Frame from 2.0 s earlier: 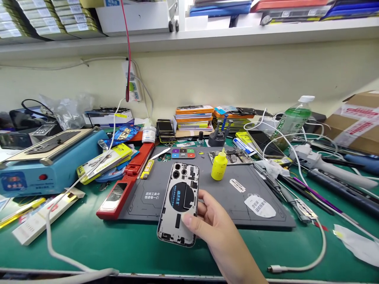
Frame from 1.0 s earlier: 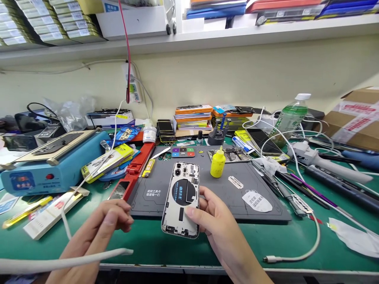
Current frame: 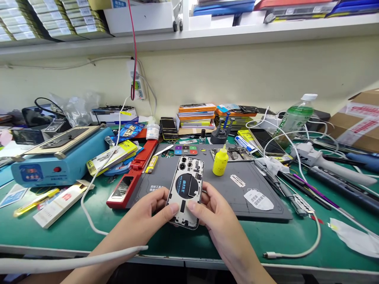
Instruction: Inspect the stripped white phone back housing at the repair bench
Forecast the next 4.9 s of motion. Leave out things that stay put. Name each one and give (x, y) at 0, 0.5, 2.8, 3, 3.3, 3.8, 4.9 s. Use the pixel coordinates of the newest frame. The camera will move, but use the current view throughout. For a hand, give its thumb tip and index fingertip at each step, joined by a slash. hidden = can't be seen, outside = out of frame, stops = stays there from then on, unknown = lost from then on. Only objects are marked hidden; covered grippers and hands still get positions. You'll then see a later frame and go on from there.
stripped white phone back housing: (185, 191) (181, 191) (77, 162) (82, 167) (91, 164) (100, 166) (116, 168)
left hand: (181, 201)/(180, 205) (177, 203)/(177, 204) (68, 176)/(83, 169) (74, 182)/(92, 172) (81, 190)/(99, 167) (92, 189)/(111, 170) (103, 195)/(123, 171)
right hand: (188, 196)/(188, 181) (181, 203)/(182, 184) unknown

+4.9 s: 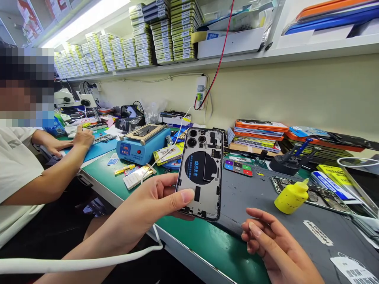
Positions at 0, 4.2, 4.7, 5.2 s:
stripped white phone back housing: (200, 173) (177, 172) (175, 173) (180, 182)
left hand: (192, 191)/(202, 177) (174, 179)/(182, 177) (170, 181)/(179, 179) (175, 188)/(185, 186)

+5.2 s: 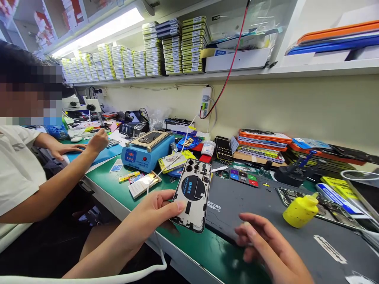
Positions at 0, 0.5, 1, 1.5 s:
stripped white phone back housing: (192, 193) (194, 211) (185, 203) (181, 204)
left hand: (188, 200)/(197, 197) (190, 221)/(200, 213) (168, 211)/(176, 207) (167, 222)/(172, 219)
right hand: (244, 217)/(236, 214) (202, 203)/(199, 200) (192, 198)/(192, 192) (187, 204)/(186, 195)

